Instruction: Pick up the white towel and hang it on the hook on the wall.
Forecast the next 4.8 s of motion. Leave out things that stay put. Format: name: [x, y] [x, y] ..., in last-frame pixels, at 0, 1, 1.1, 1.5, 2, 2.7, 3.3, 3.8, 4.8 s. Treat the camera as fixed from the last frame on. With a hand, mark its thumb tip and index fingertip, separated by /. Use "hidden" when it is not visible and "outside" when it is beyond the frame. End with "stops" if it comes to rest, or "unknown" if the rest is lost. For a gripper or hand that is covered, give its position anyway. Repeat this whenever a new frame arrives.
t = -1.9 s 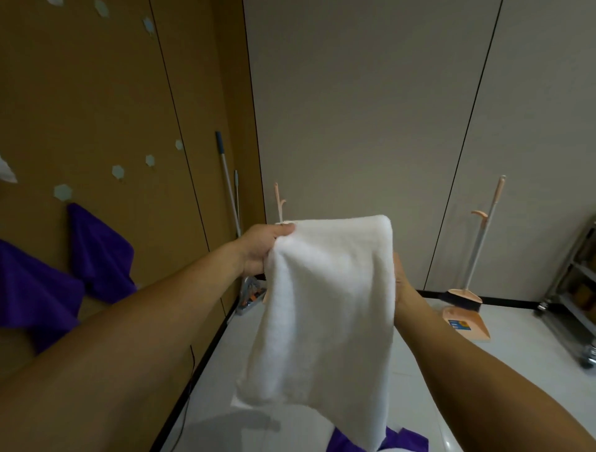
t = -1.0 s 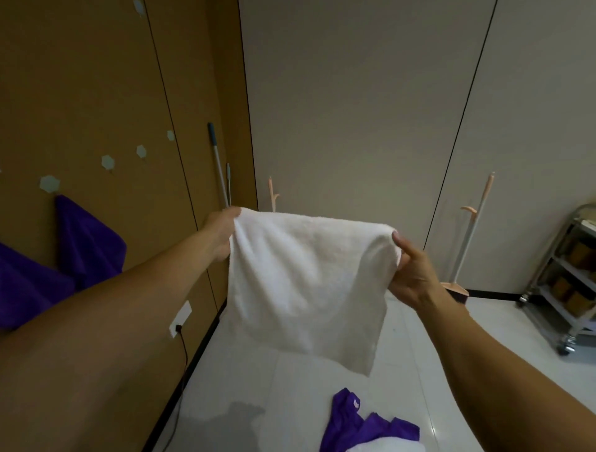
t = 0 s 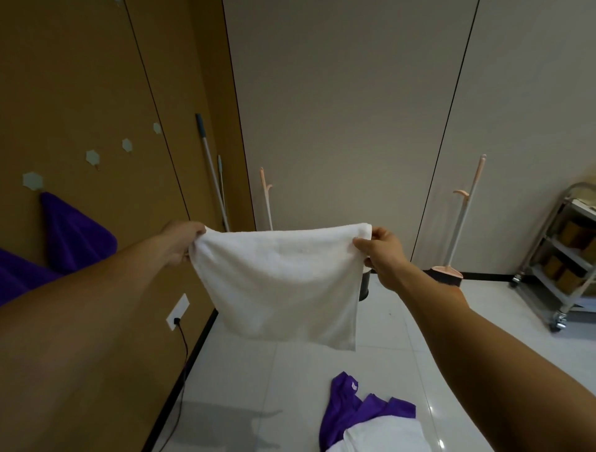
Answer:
white towel: [287, 284] [276, 277] [268, 269] [210, 256] [111, 200] [60, 123] outside outside [2, 73]
left hand: [204, 232]/[205, 233] [189, 236]/[190, 224] [181, 231]/[173, 220] [97, 206]/[86, 215] outside outside outside outside outside
right hand: [355, 242]/[356, 236] [349, 224]/[360, 213] [342, 216]/[343, 204] [264, 189]/[272, 186] [154, 108]/[156, 111] [54, 43]/[65, 47] outside outside outside

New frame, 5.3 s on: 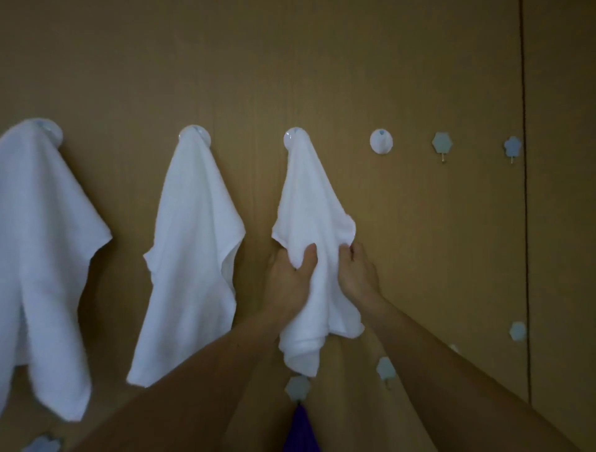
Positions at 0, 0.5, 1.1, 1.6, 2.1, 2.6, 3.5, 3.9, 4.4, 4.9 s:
left hand: [312, 244]/[305, 241] [320, 430]/[310, 422] unknown
right hand: [347, 242]/[339, 250] [390, 426]/[390, 441] unknown

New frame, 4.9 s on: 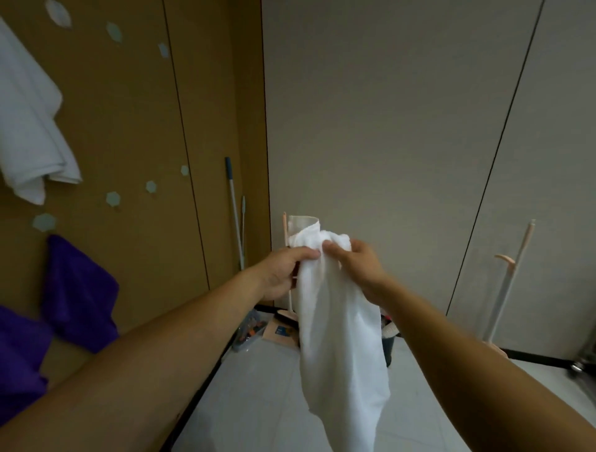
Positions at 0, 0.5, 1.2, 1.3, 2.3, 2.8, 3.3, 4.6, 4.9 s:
white towel: [343, 336] [302, 326] [304, 297] [308, 325] [312, 324] [306, 325] [297, 328] [307, 296] [254, 277]
left hand: [321, 257]/[325, 254] [285, 233]/[297, 234] [261, 247]/[272, 258] [270, 272]/[274, 276] [238, 257]/[238, 263] [229, 263]/[229, 263] [235, 253]/[241, 252] [221, 225]/[219, 211] [170, 204]/[187, 194]
right hand: [324, 242]/[325, 248] [336, 228]/[338, 239] [368, 245]/[361, 259] [365, 249]/[360, 261] [386, 268]/[390, 266] [376, 272]/[376, 265] [386, 278]/[386, 282] [352, 220]/[351, 212] [261, 218]/[267, 211]

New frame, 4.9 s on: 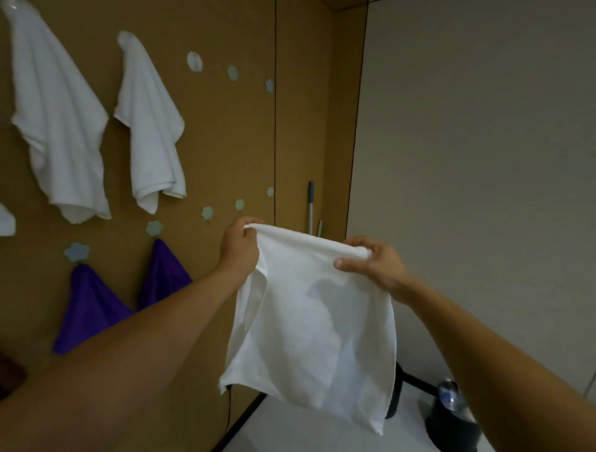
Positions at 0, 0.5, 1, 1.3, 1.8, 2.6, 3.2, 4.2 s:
white towel: [317, 322] [249, 243] [229, 183] [228, 144] [211, 130] [211, 130] [225, 138] [215, 141]
left hand: [247, 230]/[263, 222] [246, 187]/[238, 193] [212, 117]/[212, 129] [203, 68]/[201, 76] [182, 48]/[174, 46] [198, 69]/[196, 73] [202, 83]/[200, 92] [232, 233]/[222, 227]
right hand: [334, 258]/[342, 250] [279, 182]/[279, 188] [244, 125]/[245, 127] [234, 81]/[236, 84] [208, 62]/[215, 68] [208, 77]/[198, 69] [204, 86]/[201, 95] [257, 221]/[268, 219]

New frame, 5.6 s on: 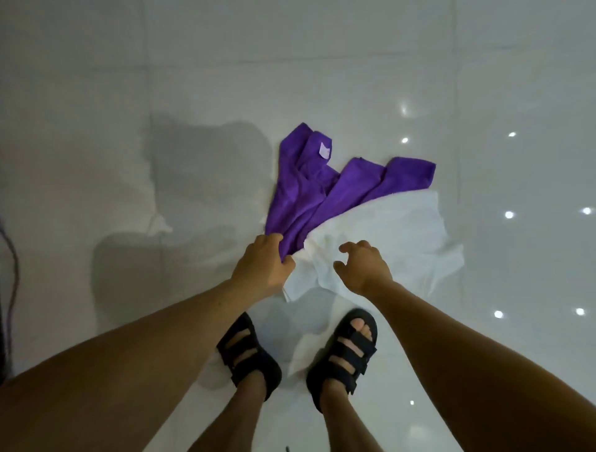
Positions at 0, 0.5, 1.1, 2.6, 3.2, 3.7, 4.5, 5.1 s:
right hand: [337, 261]/[341, 246] [349, 233]/[354, 244] unknown

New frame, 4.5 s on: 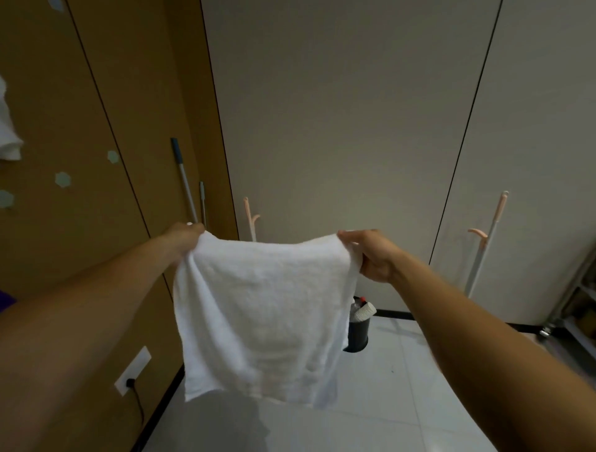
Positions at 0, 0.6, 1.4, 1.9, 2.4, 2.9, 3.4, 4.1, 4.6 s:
white towel: [265, 317] [287, 307] [284, 315] [293, 304] [286, 283] [227, 275] [156, 226] [119, 189] [102, 144]
left hand: [204, 227]/[197, 234] [214, 245]/[217, 244] [205, 252]/[202, 258] [213, 247]/[210, 247] [201, 248]/[191, 252] [137, 199]/[125, 192] [137, 172]/[127, 169] [65, 113]/[68, 122] [48, 71]/[35, 75]
right hand: [336, 238]/[329, 243] [339, 253]/[342, 263] [349, 255]/[362, 268] [364, 236]/[372, 232] [335, 222]/[342, 222] [277, 181]/[278, 180] [170, 158]/[182, 163] [109, 113]/[122, 126] [84, 86]/[91, 93]

